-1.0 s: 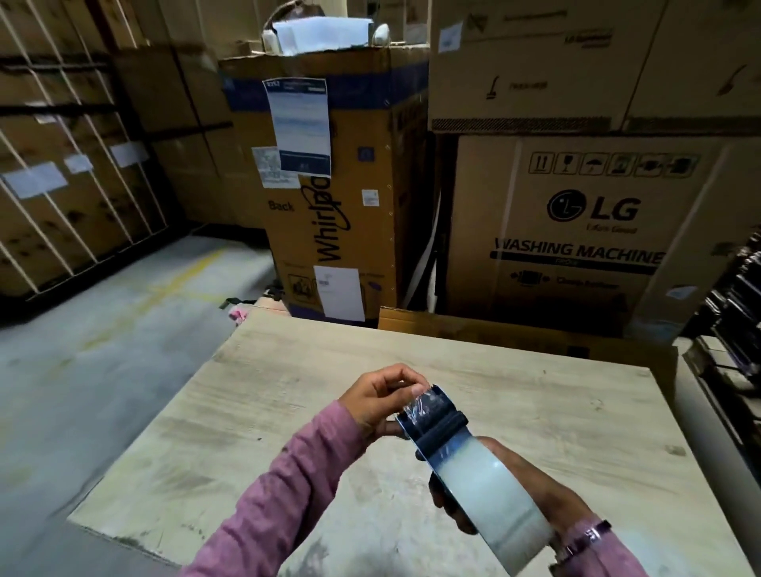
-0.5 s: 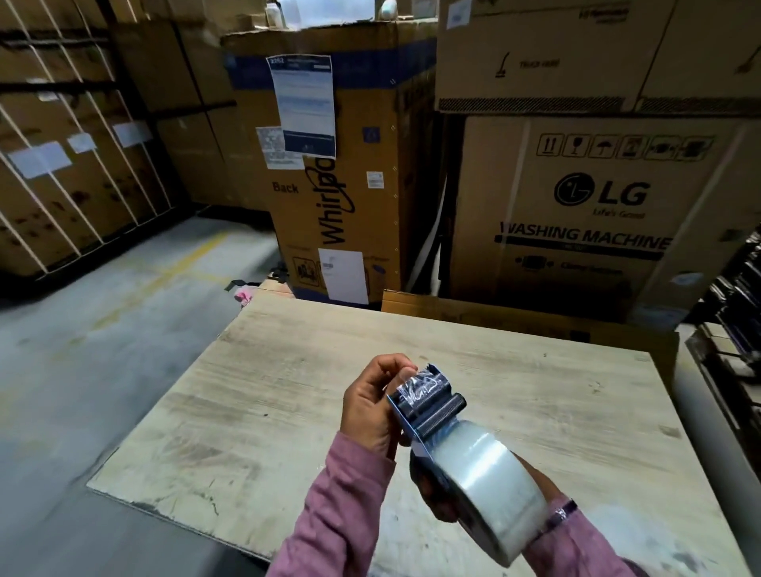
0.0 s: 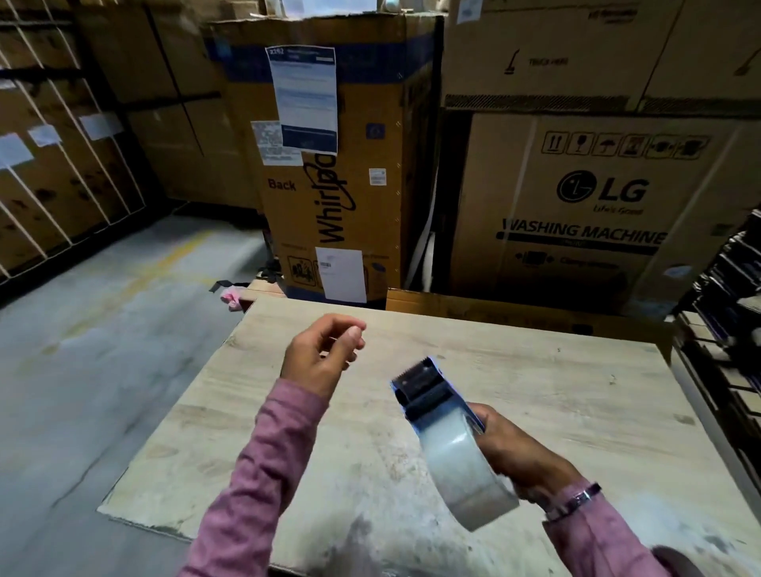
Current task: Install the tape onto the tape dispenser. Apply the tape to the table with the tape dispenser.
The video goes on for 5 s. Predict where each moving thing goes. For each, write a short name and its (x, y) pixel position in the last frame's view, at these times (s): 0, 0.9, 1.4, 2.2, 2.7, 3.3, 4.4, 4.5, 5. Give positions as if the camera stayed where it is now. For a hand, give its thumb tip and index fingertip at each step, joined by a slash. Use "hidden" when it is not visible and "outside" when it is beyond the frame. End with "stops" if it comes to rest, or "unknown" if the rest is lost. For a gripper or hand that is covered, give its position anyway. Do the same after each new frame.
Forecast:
blue tape dispenser with clear tape roll: (447, 440) (431, 476) outside outside outside outside outside outside outside
left hand: (356, 329)/(366, 330) (421, 425)/(417, 436) outside (428, 568)/(426, 574) outside/(427, 528) (439, 576)/(453, 522) outside/(454, 525) stops
right hand: (439, 449)/(434, 441) (407, 507)/(437, 466) outside outside outside outside outside outside outside

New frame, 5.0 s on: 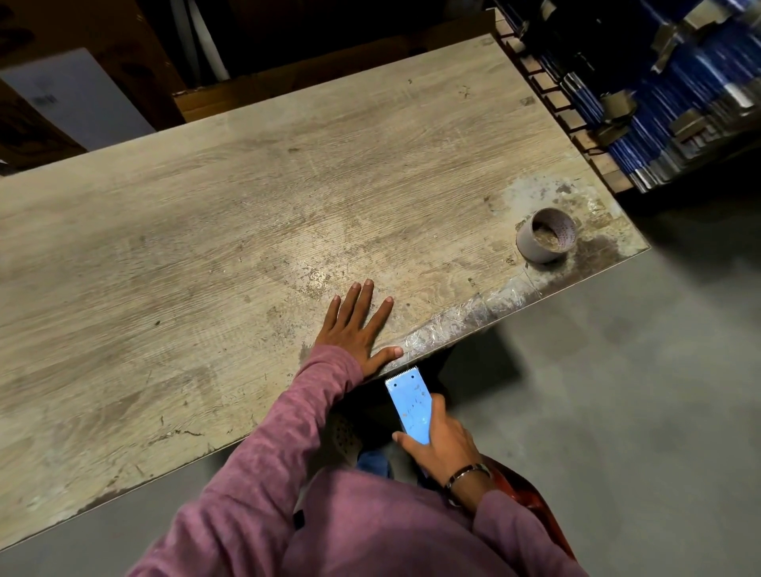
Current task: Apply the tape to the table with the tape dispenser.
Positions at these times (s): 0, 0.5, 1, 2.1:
blue tape dispenser with clear tape roll: (411, 406) (420, 444) (442, 422) (412, 273)
left hand: (401, 348)/(388, 296) (401, 347)/(388, 295) (368, 343)/(363, 331) (362, 269)/(360, 273)
right hand: (394, 433)/(425, 408) (401, 449)/(426, 437) (441, 401)/(437, 414) (396, 246)/(394, 252)

